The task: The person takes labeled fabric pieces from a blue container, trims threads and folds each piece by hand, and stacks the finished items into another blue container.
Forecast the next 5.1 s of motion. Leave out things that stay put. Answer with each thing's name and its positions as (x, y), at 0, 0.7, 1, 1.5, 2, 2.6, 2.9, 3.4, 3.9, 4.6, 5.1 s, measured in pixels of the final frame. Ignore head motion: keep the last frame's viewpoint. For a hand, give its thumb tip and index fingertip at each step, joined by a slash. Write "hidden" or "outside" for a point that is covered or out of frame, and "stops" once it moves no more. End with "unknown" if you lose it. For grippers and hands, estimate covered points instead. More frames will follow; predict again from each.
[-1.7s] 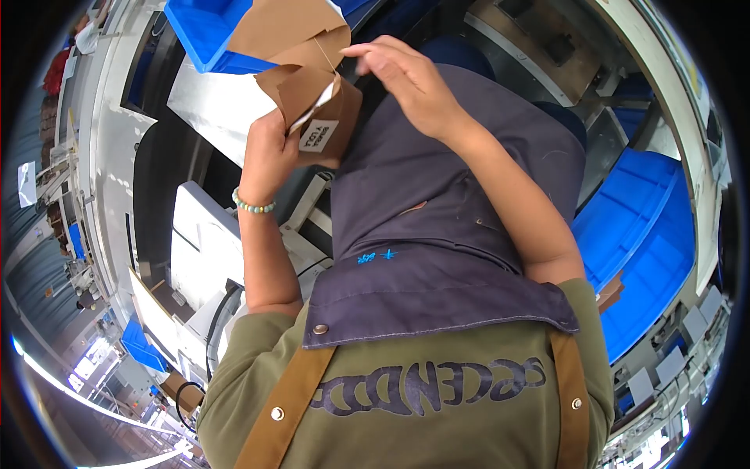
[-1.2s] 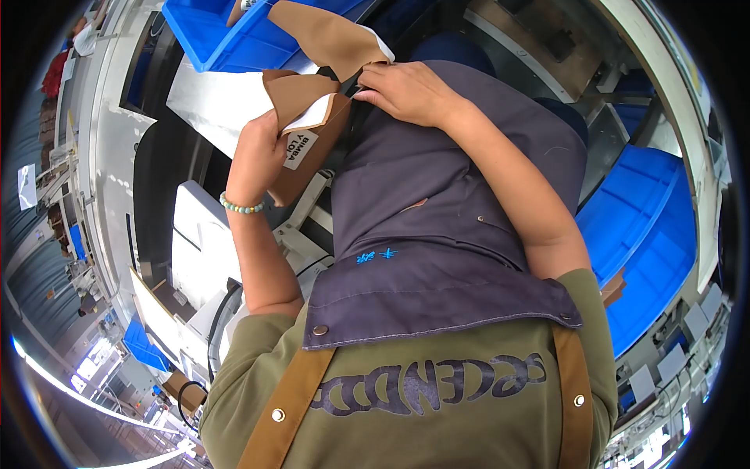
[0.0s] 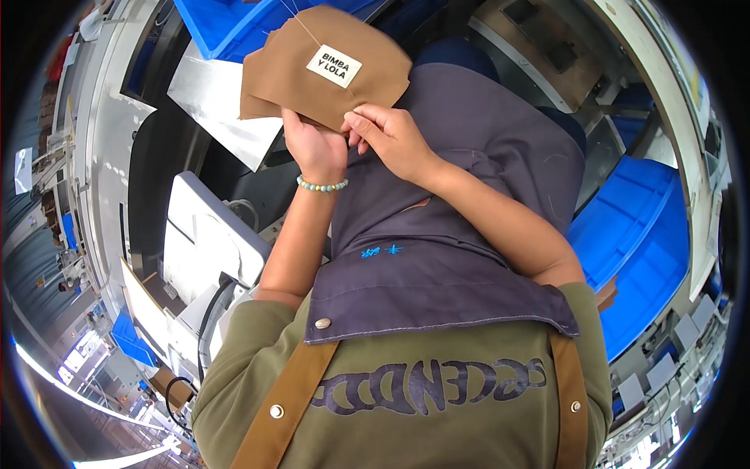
stack of brown labeled fabric pieces: (267, 94) (319, 140) (310, 133) (311, 123) (334, 105) (320, 120) (313, 116) (312, 127) (327, 113) (296, 102) (304, 134)
brown labeled fabric piece: hidden (292, 36) (358, 39) (324, 73) hidden hidden hidden hidden hidden hidden hidden
brown labeled fabric piece: hidden hidden (276, 13) (276, 13) (276, 13) (368, 42) (374, 31) (390, 30) (334, 83) hidden hidden
brown labeled fabric piece: hidden hidden hidden hidden hidden hidden hidden hidden (284, 12) (284, 12) (335, 40)
left hand: (286, 97)/(305, 80) (312, 137)/(312, 135) (291, 128)/(290, 130) (297, 93)/(301, 89) (326, 100)/(333, 99) (293, 120)/(295, 114) (283, 106)/(282, 105) (281, 117)/(277, 118) (300, 107)/(314, 93) (280, 103)/(283, 102) (290, 135)/(285, 139)
right hand: (348, 118)/(346, 135) (347, 78)/(324, 85) (369, 105)/(380, 99) (359, 154)/(360, 149) (359, 101)/(342, 104) (381, 93)/(392, 90) (377, 75)/(390, 74) (392, 65)/(405, 68) (342, 115)/(341, 127) (390, 64)/(374, 65) (367, 99)/(373, 94)

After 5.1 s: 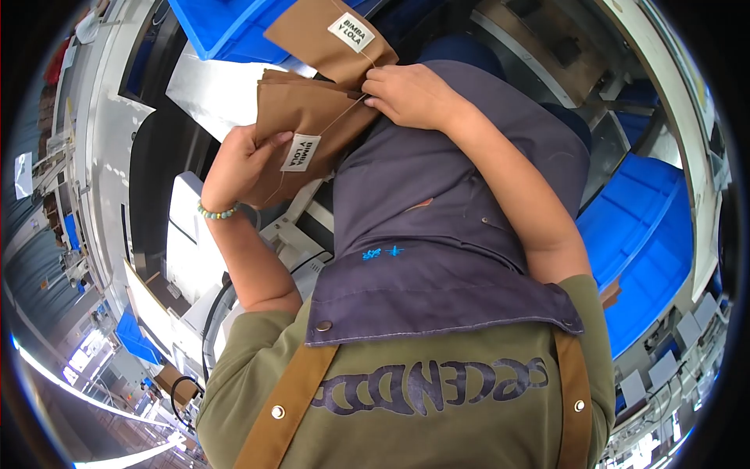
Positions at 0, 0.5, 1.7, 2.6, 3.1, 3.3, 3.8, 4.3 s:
stack of brown labeled fabric pieces: (305, 135) (290, 120) (311, 142) (333, 124) (311, 113) (312, 107) (303, 102) (310, 104)
brown labeled fabric piece: (334, 38) (348, 48) hidden hidden hidden hidden hidden hidden
brown labeled fabric piece: hidden hidden (309, 39) (305, 80) (332, 77) (316, 26) (286, 24) (302, 30)
small black thread snips: hidden hidden hidden hidden (370, 63) (369, 62) (305, 54) hidden
left hand: (290, 136)/(286, 140) (282, 104)/(286, 103) (298, 146)/(295, 148) (296, 91)/(296, 82) (297, 97)/(300, 93) (285, 118)/(286, 105) (286, 99)/(293, 97) (296, 99)/(305, 98)
right hand: (368, 98)/(375, 92) (355, 97)/(356, 102) (360, 97)/(358, 91) (368, 94)/(352, 98) (357, 68)/(364, 49) (354, 70)/(364, 51) (296, 59)/(307, 35) (320, 21)/(329, 17)

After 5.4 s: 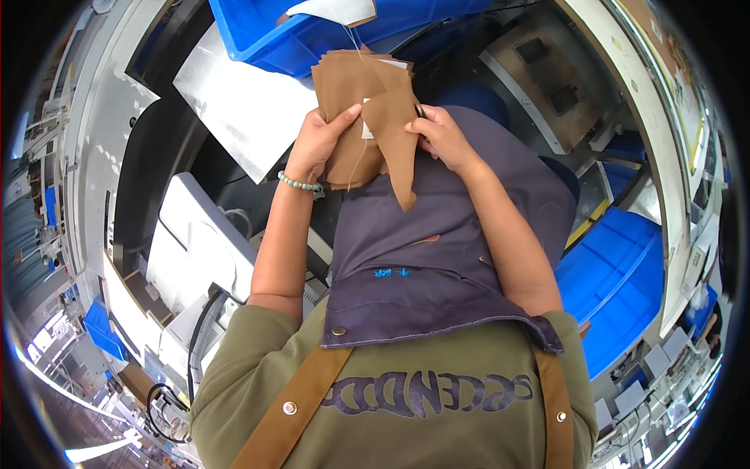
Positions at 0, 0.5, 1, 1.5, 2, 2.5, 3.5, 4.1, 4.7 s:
stack of brown labeled fabric pieces: (357, 117) (333, 164) (312, 157) (270, 121) (331, 110) (333, 141) (322, 124) (357, 147) (371, 128)
brown labeled fabric piece: (334, 9) (334, 9) (349, 43) (393, 67) (380, 112) hidden hidden hidden hidden
brown labeled fabric piece: hidden hidden hidden hidden (324, 32) (324, 32) (369, 111) (386, 118) (395, 118)
small black thread snips: (420, 113) (396, 117) (374, 123) hidden hidden hidden hidden hidden hidden
left hand: (357, 106)/(359, 106) (315, 148)/(315, 143) (297, 152)/(291, 152) (267, 113)/(261, 121) (345, 120)/(357, 109) (316, 147)/(320, 143) (328, 121)/(338, 115) (334, 124)/(354, 121) (362, 120)/(362, 117)
right hand: (409, 119)/(403, 123) (396, 76)/(375, 78) (378, 123)/(393, 120) (392, 159)/(406, 155) (357, 200)/(363, 192) (395, 80)/(372, 81) (365, 156)/(373, 165) (419, 133)/(403, 160) (359, 180)/(359, 190)

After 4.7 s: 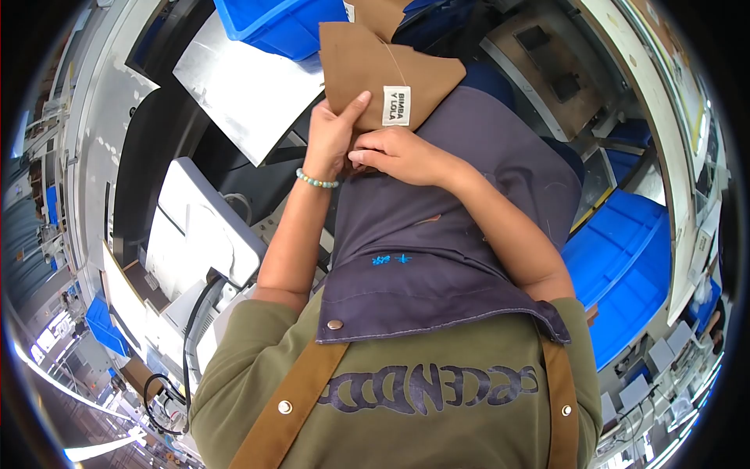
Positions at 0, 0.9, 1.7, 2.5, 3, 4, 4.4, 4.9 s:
stack of brown labeled fabric pieces: (369, 100) (332, 108) (357, 138) (335, 137) (318, 113) (344, 100) (335, 118) (312, 99)
brown labeled fabric piece: (377, 16) (400, 34) (358, 80) hidden hidden hidden hidden hidden
brown labeled fabric piece: hidden hidden hidden (361, 32) (425, 37) hidden hidden hidden
brown labeled fabric piece: hidden hidden hidden hidden hidden (344, 8) (383, 34) (407, 47)
left hand: (360, 90)/(361, 90) (306, 117)/(307, 109) (322, 89)/(338, 82) (322, 145)/(317, 141) (288, 116)/(286, 113) (345, 105)/(342, 97) (315, 129)/(312, 122) (310, 91)/(310, 92)
right hand: (358, 148)/(358, 160) (391, 90)/(403, 87) (379, 115)/(370, 128) (371, 72)/(351, 75) (423, 95)/(430, 97) (375, 98)/(358, 104) (394, 92)/(404, 90) (385, 90)/(382, 98)

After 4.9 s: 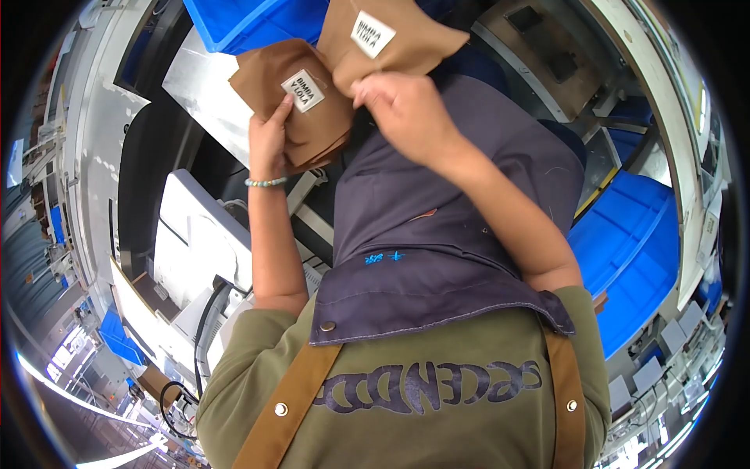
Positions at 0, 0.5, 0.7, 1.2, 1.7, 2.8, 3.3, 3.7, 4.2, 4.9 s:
stack of brown labeled fabric pieces: (295, 103) (342, 112) (351, 145) (332, 104) (324, 111) (259, 125) (617, 292) (592, 316) stops
brown labeled fabric piece: (381, 41) (342, 36) (357, 72) (360, 82) hidden hidden hidden hidden hidden hidden
brown labeled fabric piece: hidden hidden hidden (308, 17) (308, 17) (391, 43) (411, 44) (392, 22) (395, 39) (439, 52)
left hand: (294, 95)/(295, 95) (321, 106)/(334, 98) (314, 106)/(329, 95) (308, 90)/(320, 77) (310, 114)/(311, 107) (224, 138)/(218, 112) (642, 315)/(638, 312) (632, 358)/(649, 334) unknown
right hand: (363, 88)/(363, 96) (378, 69)/(355, 93) (346, 122)/(348, 138) (338, 137)/(339, 150) (386, 39)/(352, 45) (375, 99)/(381, 99) (387, 96)/(387, 94) (382, 101)/(379, 98) (376, 95)/(379, 97) (436, 57)/(416, 58)

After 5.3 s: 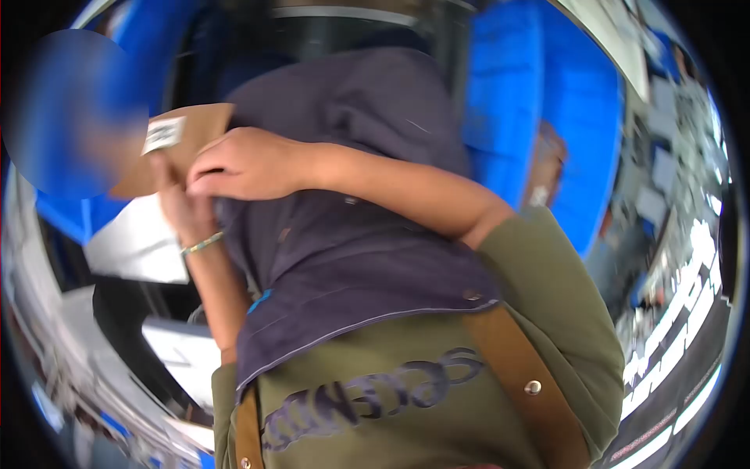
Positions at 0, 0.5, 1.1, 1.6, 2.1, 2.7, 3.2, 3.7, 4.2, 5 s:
stack of brown labeled fabric pieces: (546, 166) (535, 173) (540, 168) (535, 164) (507, 158) stops
brown labeled fabric piece: (170, 143) (169, 148) (171, 144) (170, 137) (168, 138) (159, 146) (149, 182) (145, 213) (149, 222) (183, 208)
brown labeled fabric piece: (91, 148) (91, 148) (91, 148) (91, 148) (91, 148) (91, 148) (91, 148) (156, 139) (161, 136) (158, 169)
left hand: (155, 160)/(170, 137) (160, 150)/(164, 138) (160, 155)/(166, 144) (157, 146)/(164, 136) (154, 150)/(161, 140) (147, 154)/(152, 146) (141, 194)/(136, 173) (137, 221)/(139, 206) (136, 222)/(138, 204) (118, 221)/(130, 183)
right hand: (201, 192)/(202, 185) (546, 162)/(547, 158) (556, 167)/(559, 171) (555, 158)/(561, 154) (552, 170)/(556, 184) (539, 138)/(548, 139) (92, 152)/(98, 161) (177, 156)/(181, 141) (184, 142)/(200, 133) (175, 181)/(181, 192)

